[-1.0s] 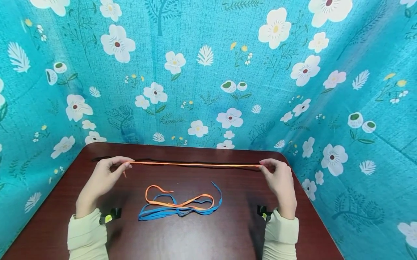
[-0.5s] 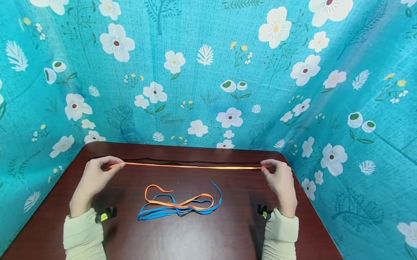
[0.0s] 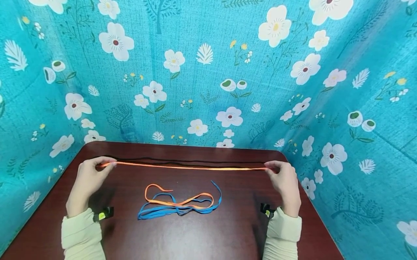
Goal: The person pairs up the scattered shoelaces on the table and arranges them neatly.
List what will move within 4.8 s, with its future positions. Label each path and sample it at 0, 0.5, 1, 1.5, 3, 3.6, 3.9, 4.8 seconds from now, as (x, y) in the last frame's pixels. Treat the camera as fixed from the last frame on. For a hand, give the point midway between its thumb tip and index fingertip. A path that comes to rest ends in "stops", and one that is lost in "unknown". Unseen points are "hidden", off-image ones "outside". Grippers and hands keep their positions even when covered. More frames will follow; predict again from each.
left hand: (118, 163) (120, 159) (126, 166) (127, 165) (132, 163) (131, 164) (131, 163) (159, 169)
right hand: (269, 168) (267, 167) (265, 171) (264, 172) (263, 169) (265, 170) (265, 170) (218, 186)

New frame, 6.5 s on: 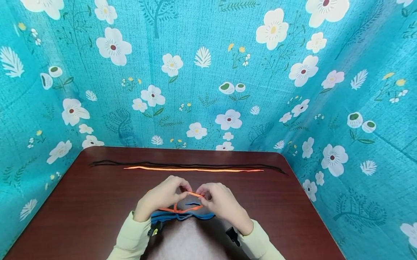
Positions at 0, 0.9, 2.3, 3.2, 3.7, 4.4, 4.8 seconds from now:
orange shoelace: (194, 194) (197, 185) (197, 175) (197, 174) (197, 173) stops
left hand: (194, 195) (184, 187) (163, 173) (159, 172) (155, 171) (150, 170) (148, 170)
right hand: (201, 198) (217, 190) (236, 181) (239, 179) (242, 178) (252, 174) (256, 174)

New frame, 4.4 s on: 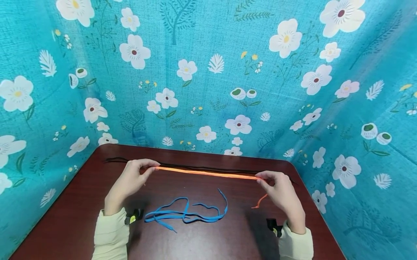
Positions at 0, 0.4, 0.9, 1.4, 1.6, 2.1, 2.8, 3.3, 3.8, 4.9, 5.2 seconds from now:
orange shoelace: (206, 174) (207, 174) (208, 173) (209, 173) (209, 173) (211, 174) (209, 173) (206, 174) (203, 183) (204, 181) (204, 179)
left hand: (161, 169) (159, 168) (154, 167) (152, 167) (150, 167) (147, 166) (138, 164) (133, 170) (132, 171) (138, 170) (137, 169)
right hand: (260, 179) (264, 179) (272, 178) (276, 178) (277, 178) (282, 179) (286, 180) (288, 183) (284, 189) (281, 187) (279, 186)

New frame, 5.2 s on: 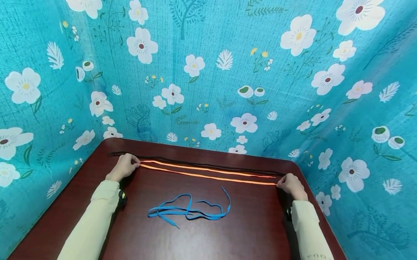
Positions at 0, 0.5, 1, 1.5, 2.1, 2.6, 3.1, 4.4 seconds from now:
blue shoelace: (187, 212) (187, 212) (187, 212) (187, 212) (187, 212) (187, 212) (187, 212) (204, 190)
left hand: (142, 164) (142, 165) (142, 163) (142, 162) (143, 165) (158, 180) (181, 190) (208, 191)
right hand: (283, 187) (280, 184) (280, 183) (281, 183) (281, 184) (261, 182) (226, 193) (208, 185)

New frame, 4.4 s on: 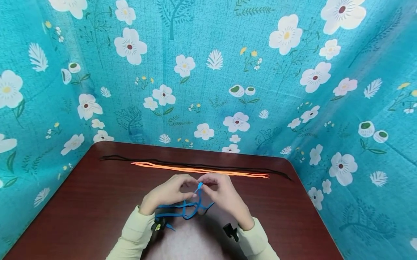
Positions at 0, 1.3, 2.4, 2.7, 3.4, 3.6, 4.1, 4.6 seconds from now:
blue shoelace: (198, 190) (194, 178) (204, 170) (207, 170) (207, 167) (207, 167) (206, 167) (202, 166)
left hand: (201, 191) (187, 182) (161, 173) (155, 171) (138, 167) (134, 167) (125, 165) (117, 161)
right hand: (202, 185) (236, 176) (272, 169) (280, 168) (288, 167) (290, 167) (295, 169) (295, 169)

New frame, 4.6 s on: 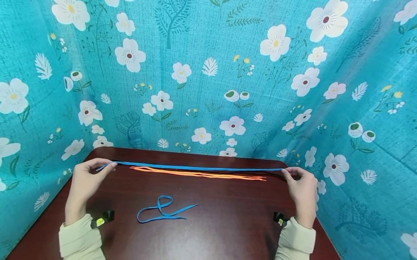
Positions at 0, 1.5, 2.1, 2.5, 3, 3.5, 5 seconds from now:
blue shoelace: (199, 168) (194, 181) (194, 185) (196, 184) (198, 178) stops
left hand: (116, 163) (125, 172) (130, 175) (132, 176) (136, 172) (136, 174) (180, 194)
right hand: (288, 169) (271, 184) (268, 188) (268, 188) (269, 185) (269, 186) (191, 209)

